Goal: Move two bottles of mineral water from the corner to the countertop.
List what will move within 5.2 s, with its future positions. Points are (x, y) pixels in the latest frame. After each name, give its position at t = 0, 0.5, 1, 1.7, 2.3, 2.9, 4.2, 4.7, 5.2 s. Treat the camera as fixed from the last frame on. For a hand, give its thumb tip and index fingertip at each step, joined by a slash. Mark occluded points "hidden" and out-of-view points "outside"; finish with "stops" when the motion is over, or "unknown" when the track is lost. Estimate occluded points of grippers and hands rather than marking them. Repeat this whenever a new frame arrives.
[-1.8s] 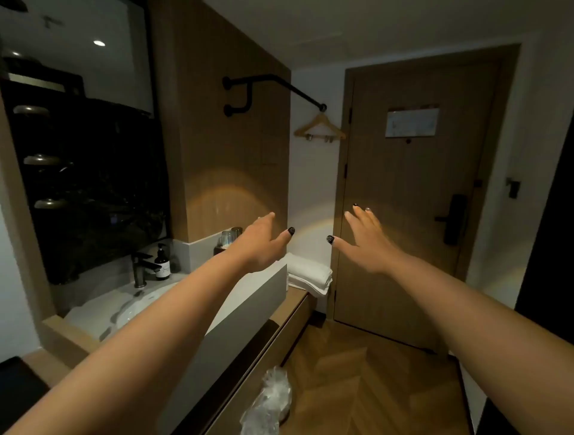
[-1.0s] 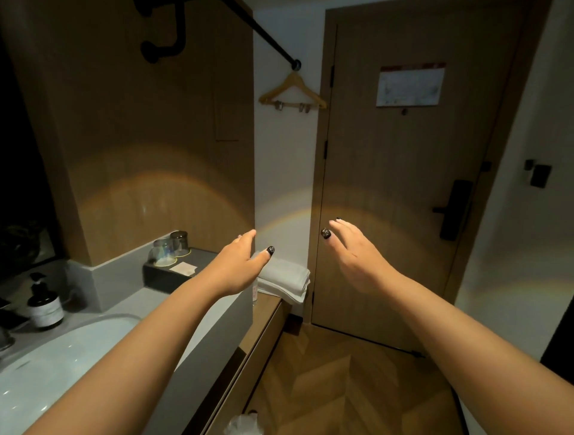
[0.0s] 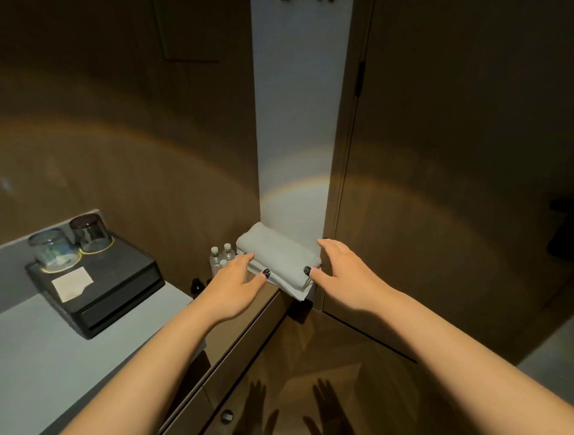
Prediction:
clear water bottle with white cap and red lettering: (223, 266) (223, 266) (223, 266) (223, 266) (226, 264) (215, 245) (212, 269) (214, 271) (229, 242)
clear water bottle with white cap and red lettering: hidden (240, 273) (240, 273) (240, 273) (240, 273) (240, 273) (239, 272) (243, 273) (232, 227)
left hand: (266, 272)/(254, 251) (250, 240)/(240, 228) (237, 227)/(229, 223) (229, 251)/(218, 252) (228, 262)/(223, 262) (207, 246)/(204, 246) (191, 266)/(203, 262) (198, 259)/(199, 269) (211, 238)/(219, 235)
right hand: (307, 265)/(316, 233) (279, 235)/(283, 220) (262, 219)/(262, 212) (252, 231)/(249, 230) (245, 247)/(241, 246) (228, 256)/(223, 249) (233, 256)/(229, 249) (237, 255)/(238, 252) (228, 206)/(228, 201)

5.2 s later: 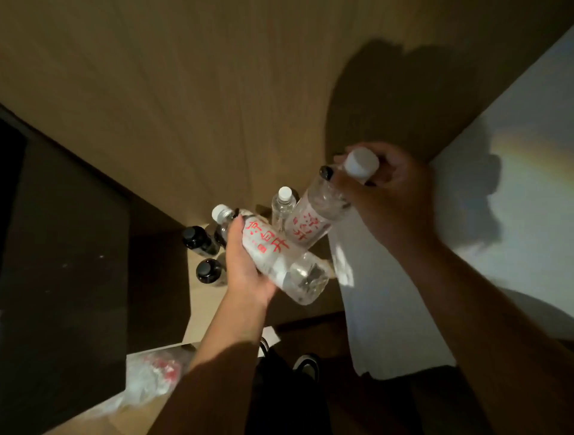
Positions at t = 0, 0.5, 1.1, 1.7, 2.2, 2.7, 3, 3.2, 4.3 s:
clear water bottle with white cap and red lettering: (274, 255) (332, 232) hidden hidden hidden hidden hidden hidden hidden
clear water bottle with white cap and red lettering: (321, 206) (477, 74) outside outside hidden hidden hidden hidden hidden
left hand: (245, 216)/(269, 218) (268, 113)/(312, 139) unknown

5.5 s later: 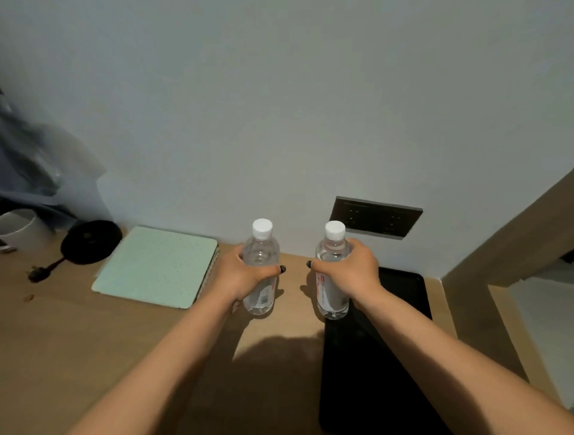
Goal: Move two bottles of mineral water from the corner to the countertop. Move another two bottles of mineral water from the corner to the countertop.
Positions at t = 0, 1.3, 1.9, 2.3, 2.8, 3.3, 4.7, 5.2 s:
clear water bottle with white cap and red lettering: (260, 272) (254, 251) (251, 251) (251, 251) hidden hidden hidden hidden
clear water bottle with white cap and red lettering: (333, 274) (301, 260) (304, 276) (304, 276) (304, 276) hidden hidden hidden
left hand: (282, 270)/(267, 250) (268, 249)/(248, 223) (335, 286)/(330, 228) outside/(453, 368) unknown
right hand: (311, 261)/(330, 245) (284, 261)/(316, 238) (344, 330)/(386, 279) outside unknown

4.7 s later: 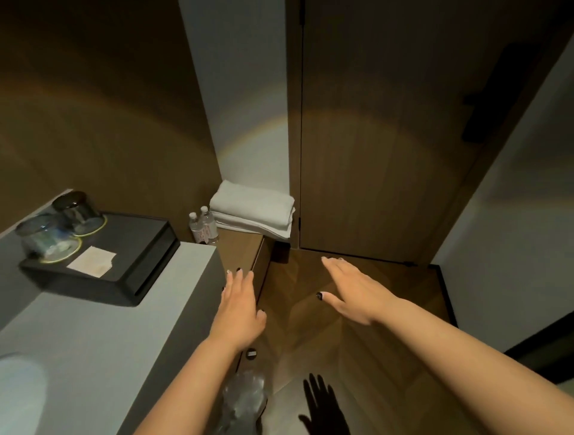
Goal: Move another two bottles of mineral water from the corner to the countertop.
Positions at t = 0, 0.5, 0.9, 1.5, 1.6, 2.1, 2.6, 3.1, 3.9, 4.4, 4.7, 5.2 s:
left hand: (262, 304)/(248, 264) (254, 236)/(236, 216) (246, 209)/(233, 199) (247, 178)/(227, 174) (245, 178)/(225, 176) (212, 193)/(199, 193) (200, 205)/(190, 207) (195, 215)/(193, 213) (168, 203)/(169, 200) (170, 208)/(178, 210) (172, 209)/(183, 205) (174, 220)/(184, 219)
right hand: (317, 289)/(321, 252) (296, 215)/(296, 198) (287, 191)/(287, 177) (274, 157)/(269, 151) (267, 159)/(260, 153) (233, 176)/(228, 173) (222, 193)/(218, 192) (224, 210)/(218, 209) (205, 213)/(189, 206) (207, 218)/(200, 216) (211, 217)/(203, 218) (202, 216)/(199, 212)

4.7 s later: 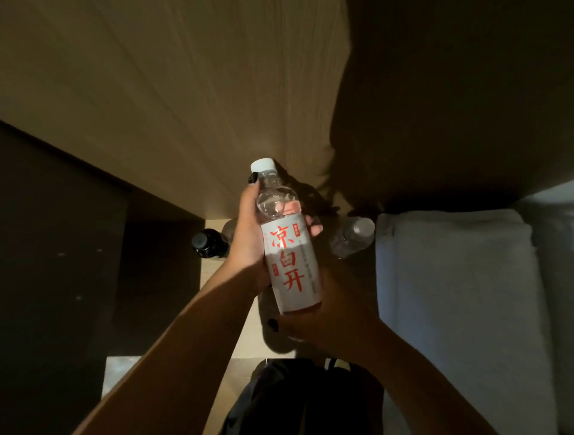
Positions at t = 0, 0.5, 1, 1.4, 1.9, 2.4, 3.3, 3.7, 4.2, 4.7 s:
clear water bottle with white cap and red lettering: (286, 249) (268, 269) (269, 289) (315, 342) outside hidden hidden hidden hidden hidden
clear water bottle with white cap and red lettering: (352, 237) (351, 236) (352, 242) (432, 249) hidden hidden hidden hidden hidden hidden
left hand: (264, 179)/(297, 199) (245, 201)/(271, 218) (267, 255)/(268, 255) (318, 320)/(330, 329) unknown
right hand: (276, 316)/(288, 272) (338, 234)/(354, 215) (368, 233)/(379, 220) unknown

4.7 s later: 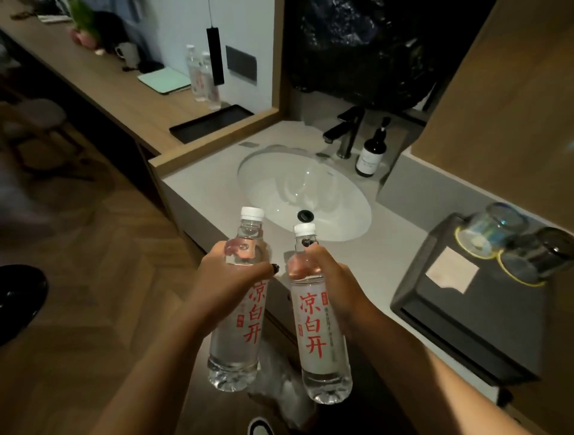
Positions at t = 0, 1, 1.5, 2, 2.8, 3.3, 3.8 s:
clear water bottle with white cap and red lettering: (240, 303) (98, 165) (102, 112) (122, 81) (164, 71) (175, 78) (177, 81)
clear water bottle with white cap and red lettering: (317, 317) (144, 183) (140, 123) (150, 83) (166, 67) (182, 75) (185, 79)
left hand: (277, 266)/(259, 249) (90, 123)/(102, 122) (93, 68)/(103, 72) (117, 43)/(125, 49) (162, 62)/(169, 58) (171, 72)/(177, 68) (173, 72)/(177, 67)
right hand: (303, 249)/(292, 276) (125, 124)/(126, 150) (121, 73)/(125, 92) (142, 43)/(143, 62) (164, 62)/(174, 62) (175, 74)/(195, 73) (174, 74)/(194, 74)

